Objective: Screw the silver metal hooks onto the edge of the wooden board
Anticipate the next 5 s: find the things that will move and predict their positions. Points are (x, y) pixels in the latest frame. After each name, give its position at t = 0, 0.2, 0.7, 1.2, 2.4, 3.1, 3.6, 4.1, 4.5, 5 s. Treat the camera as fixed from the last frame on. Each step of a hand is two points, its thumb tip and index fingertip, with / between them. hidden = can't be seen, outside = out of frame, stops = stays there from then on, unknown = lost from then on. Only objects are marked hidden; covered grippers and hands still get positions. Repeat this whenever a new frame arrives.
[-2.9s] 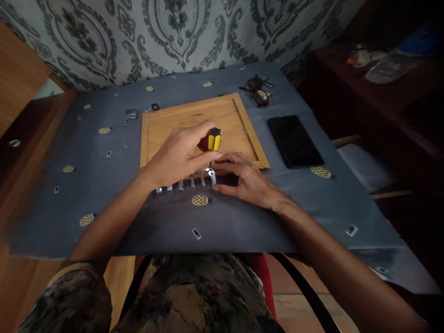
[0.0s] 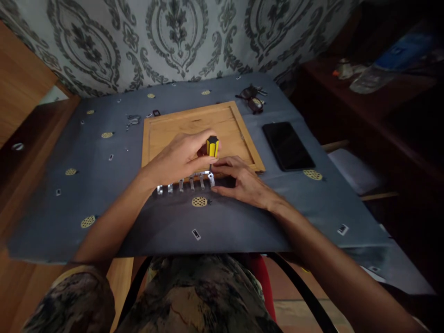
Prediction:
yellow and black screwdriver: (212, 154) (211, 153) (211, 152) (195, 135) (194, 154) stops
left hand: (215, 158)/(217, 152) (214, 158)/(216, 153) (216, 159)/(217, 153) (203, 138)/(198, 130) (152, 135)/(148, 129) (131, 134)/(126, 130) (128, 142)/(127, 140) (130, 145)/(130, 142) (124, 132)/(124, 129) (188, 143)/(184, 146)
right hand: (211, 188)/(206, 173) (211, 189)/(205, 172) (211, 188)/(206, 173) (212, 185)/(208, 167) (223, 167)/(219, 165) (225, 167)/(221, 166) (223, 167)/(220, 167) (224, 168)/(221, 169) (224, 167)/(220, 168) (226, 165)/(219, 161)

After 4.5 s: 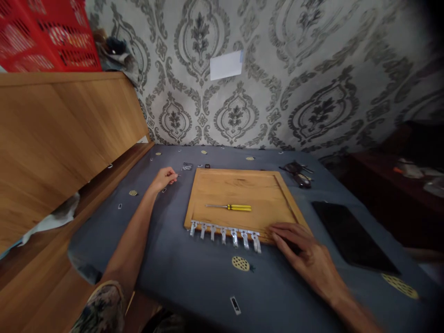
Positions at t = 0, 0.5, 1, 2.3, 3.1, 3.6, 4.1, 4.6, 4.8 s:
small metal screw: hidden hidden (272, 224) (275, 221) (291, 248) (301, 244) (292, 234) (258, 231) (256, 230)
left hand: (182, 173)/(181, 170) (245, 202)/(239, 203) (274, 221)/(269, 221) (278, 225)/(281, 225) (318, 260)/(283, 243) (329, 257)/(298, 244) (293, 231)/(290, 233) (256, 227)/(256, 230) (254, 228)/(254, 230)
right hand: (272, 233)/(266, 232) (278, 232)/(271, 226) (270, 226)/(268, 224) (273, 219)/(275, 225) (291, 251)/(277, 247) (298, 244)/(285, 240) (300, 236)/(286, 236) (278, 226)/(268, 223) (277, 226)/(266, 226)

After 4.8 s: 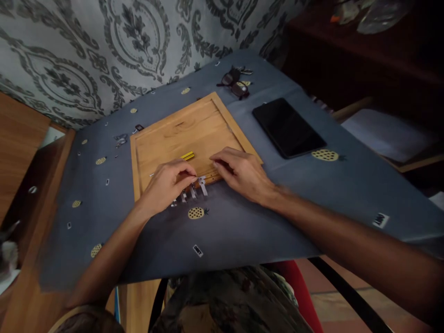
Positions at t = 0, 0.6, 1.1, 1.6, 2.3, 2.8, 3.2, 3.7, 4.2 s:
yellow and black screwdriver: (182, 158) (182, 158) (182, 158) (182, 158) (182, 158) (182, 158) (182, 158) (182, 158) (172, 158)
left hand: (195, 177)/(196, 179) (199, 180)/(201, 182) (200, 180)/(201, 182) (200, 181)/(203, 183) (199, 181)/(204, 180) (168, 165)/(172, 163) (156, 169)/(159, 169) (168, 167)/(169, 160) (175, 159)/(176, 158)
right hand: (216, 162)/(209, 166) (216, 164)/(211, 168) (216, 164)/(211, 169) (215, 165)/(211, 170) (213, 171)/(208, 177) (208, 181)/(201, 183) stops

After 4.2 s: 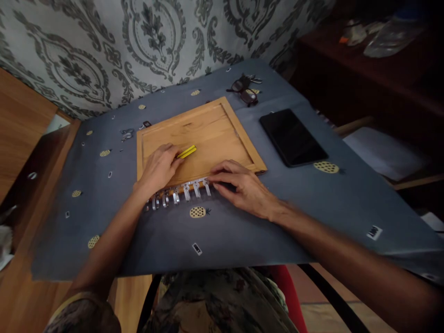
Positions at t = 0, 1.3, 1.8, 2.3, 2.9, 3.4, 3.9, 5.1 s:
yellow and black screwdriver: (180, 156) (186, 156) (191, 160) (191, 161) (192, 163) (194, 165) (194, 166) (190, 168)
left hand: (180, 158)/(181, 157) (197, 159)/(183, 153) (199, 165)/(185, 135) (198, 166)/(185, 138) (198, 168)/(186, 140) (200, 175)/(191, 143) (200, 178)/(190, 148) (195, 173)/(189, 146)

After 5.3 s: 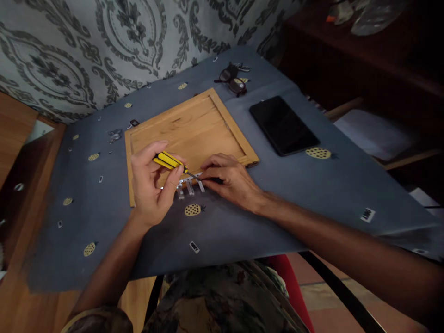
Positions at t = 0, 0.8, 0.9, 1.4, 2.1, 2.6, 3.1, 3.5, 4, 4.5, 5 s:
left hand: (183, 171)/(170, 145) (189, 175)/(172, 148) (189, 175)/(174, 148) (196, 174)/(169, 139) (192, 174)/(169, 140) (195, 173)/(166, 139) (191, 171)/(177, 147) (191, 174)/(181, 144) (194, 172)/(174, 142) (189, 171)/(167, 140) (191, 173)/(172, 141)

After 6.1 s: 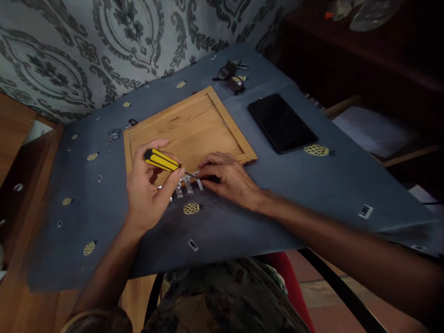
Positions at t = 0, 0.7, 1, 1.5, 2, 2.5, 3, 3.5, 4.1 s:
left hand: (187, 169)/(170, 144) (190, 172)/(175, 146) (187, 172)/(172, 146) (189, 172)/(179, 150) (188, 172)/(177, 146) (188, 169)/(177, 148) (187, 169)/(177, 149) (188, 171)/(180, 150) (186, 172)/(174, 143)

